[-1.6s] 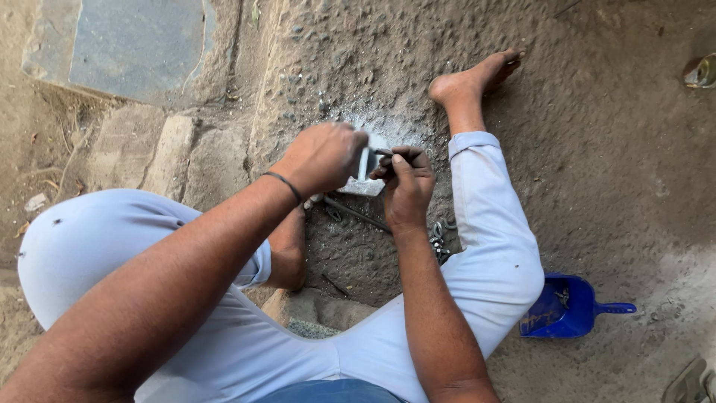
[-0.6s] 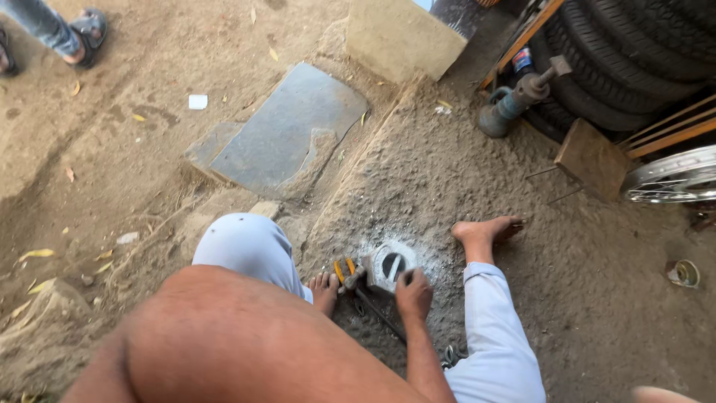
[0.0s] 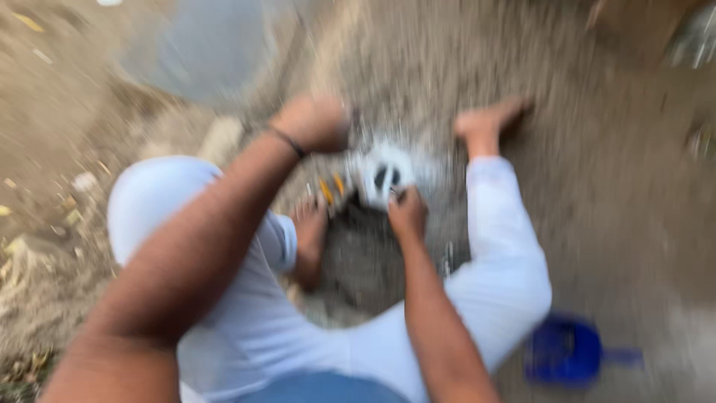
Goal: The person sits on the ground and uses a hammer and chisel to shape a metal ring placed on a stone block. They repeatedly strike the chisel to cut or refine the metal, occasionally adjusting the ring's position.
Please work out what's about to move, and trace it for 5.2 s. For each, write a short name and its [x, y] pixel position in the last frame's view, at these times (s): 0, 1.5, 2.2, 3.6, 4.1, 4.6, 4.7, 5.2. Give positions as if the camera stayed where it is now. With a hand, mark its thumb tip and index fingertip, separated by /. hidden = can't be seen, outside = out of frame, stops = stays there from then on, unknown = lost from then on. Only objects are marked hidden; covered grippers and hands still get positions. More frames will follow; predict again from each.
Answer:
small metal valve stem: hidden hidden hidden [429, 165] [427, 154] [421, 162] [418, 160] [420, 136]
left hand: [343, 143]/[341, 127] [378, 161]/[376, 158] [370, 160]/[363, 167] [424, 172]/[433, 156] [423, 160]/[436, 152] [414, 166]/[432, 157] [414, 165]/[427, 157] [418, 136]/[428, 121]
right hand: [392, 192]/[400, 192] [406, 198]/[411, 193] [393, 203]/[400, 202] [420, 183]/[427, 182] [391, 202]/[396, 203] [386, 204]/[391, 205] stops

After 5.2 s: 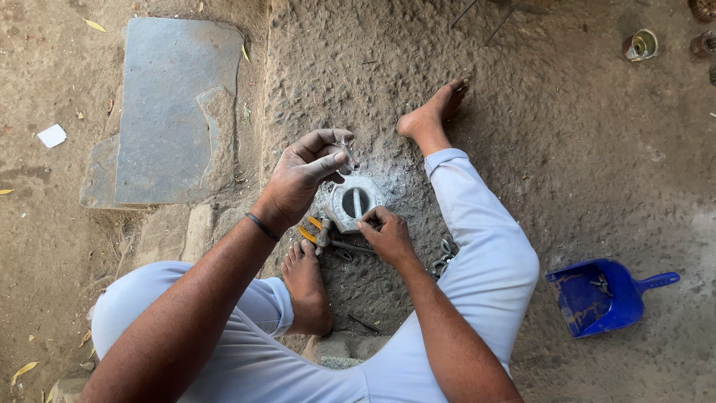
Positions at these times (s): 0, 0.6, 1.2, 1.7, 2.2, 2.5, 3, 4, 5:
small metal valve stem: [347, 153] [360, 172] [357, 185] [352, 210] [609, 238] hidden hidden hidden hidden
small bent metal valve stem: hidden hidden hidden hidden hidden hidden hidden [440, 262] [542, 190]
left hand: [343, 154]/[350, 136] [356, 179]/[357, 170] [359, 192]/[355, 182] [349, 214]/[346, 201] [309, 190]/[307, 168] [295, 223]/[300, 201] [296, 227]/[298, 204] [302, 250]/[305, 228] [340, 195]/[341, 165]
right hand: [360, 224]/[366, 224] [359, 223]/[365, 222] [357, 224]/[362, 224] [342, 221]/[350, 207] [595, 238]/[586, 240] [477, 312]/[474, 316] [474, 281]/[478, 282] [437, 258]/[443, 258] [540, 196]/[542, 189]

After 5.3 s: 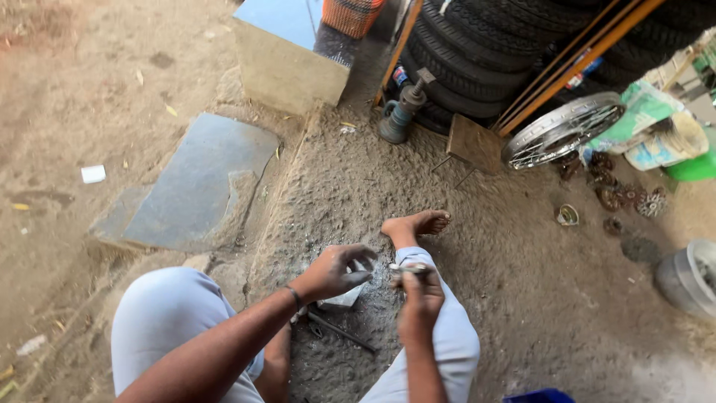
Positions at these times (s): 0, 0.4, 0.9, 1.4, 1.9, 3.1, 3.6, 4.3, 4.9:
ball-peen hammer: [333, 328] [333, 328] [333, 328] [333, 328] [323, 332] [348, 299] [338, 308] [342, 306] [337, 308]
small bent metal valve stem: [409, 269] [377, 283] [358, 286] [353, 284] [342, 291] [329, 291] [324, 293] [329, 297] [324, 294]
left hand: [371, 274]/[376, 256] [364, 282]/[367, 273] [357, 286]/[356, 277] [346, 285]/[347, 283] [331, 288]/[336, 287] [319, 282]/[323, 281] [316, 288]/[325, 282] [316, 292]/[322, 291] [319, 289]/[328, 287]
right hand: [408, 272]/[410, 268] [380, 285]/[381, 279] [367, 293]/[366, 290] [345, 322]/[347, 323] [322, 347]/[331, 334] [349, 314]/[353, 323] [339, 321]/[344, 330] [346, 311]/[345, 319] [335, 313]/[339, 326]

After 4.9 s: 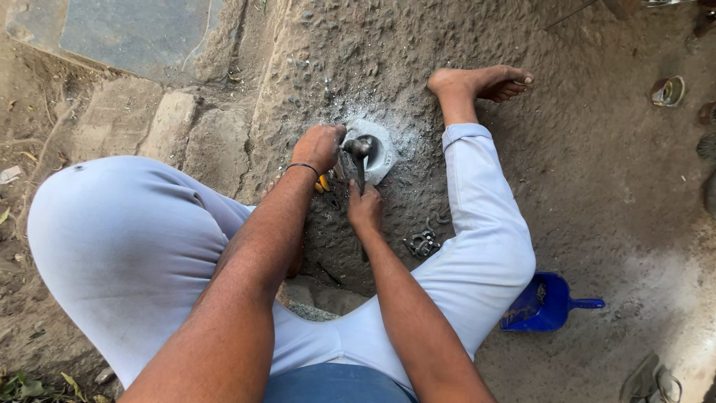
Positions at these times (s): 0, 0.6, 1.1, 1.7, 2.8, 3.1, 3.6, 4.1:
ball-peen hammer: [360, 177] [363, 171] [360, 182] [391, 161] [367, 164] [363, 174] [384, 157] [361, 177]
right hand: [353, 171]/[355, 184] [356, 167]/[356, 182] [351, 179]/[354, 186] [378, 167]/[372, 176] [361, 163]/[363, 184] [358, 172]/[357, 185] [378, 159]/[372, 180] [355, 172]/[359, 188]

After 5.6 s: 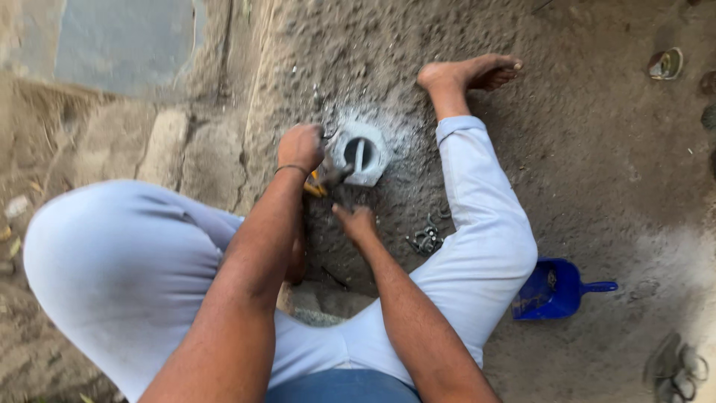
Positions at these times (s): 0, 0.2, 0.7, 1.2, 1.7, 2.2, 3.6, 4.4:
small bent metal valve stem: [328, 139] [344, 120] [358, 151] hidden hidden hidden [321, 142] [324, 145]
left hand: [326, 139]/[325, 134] [343, 129]/[342, 125] [360, 158]/[364, 153] [344, 147]/[340, 130] [316, 160]/[317, 149] [329, 161]/[328, 152] [308, 126]/[316, 126] [309, 144]/[316, 137]
right hand: [330, 202]/[340, 216] [329, 209]/[343, 215] [367, 156]/[366, 157] [335, 165]/[347, 159] [350, 152]/[359, 150] [348, 156]/[356, 151] [336, 188]/[355, 188] [319, 197]/[326, 209]

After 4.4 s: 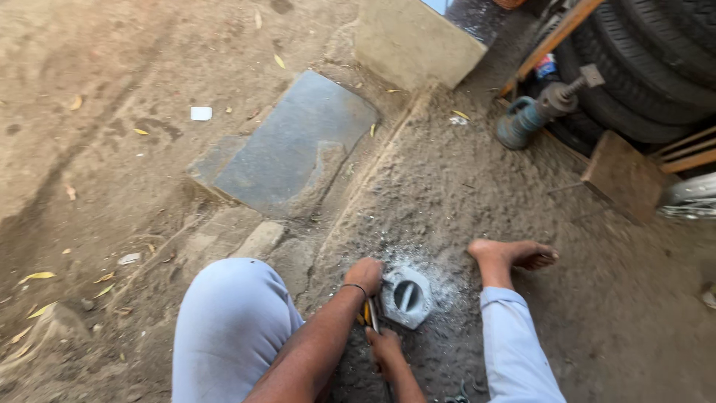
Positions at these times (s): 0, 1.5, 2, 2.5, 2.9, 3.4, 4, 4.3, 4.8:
ball-peen hammer: [376, 328] [428, 305] [406, 314] [406, 319] [432, 308] [401, 320] [406, 322] [409, 313] [404, 316]
left hand: [376, 276]/[382, 272] [385, 285]/[389, 286] [385, 289]/[393, 281] [385, 289]/[388, 285] [384, 285]/[390, 284] [387, 286]/[392, 286] [386, 291]/[381, 295] [384, 285]/[389, 287] [387, 292]/[392, 285]
right hand: [367, 327]/[369, 341] [422, 315]/[413, 335] [399, 320]/[395, 344] [397, 323]/[394, 346] [421, 316]/[413, 331] [393, 319]/[391, 343] [397, 323]/[395, 346] [403, 314]/[399, 339] [396, 319]/[392, 337]

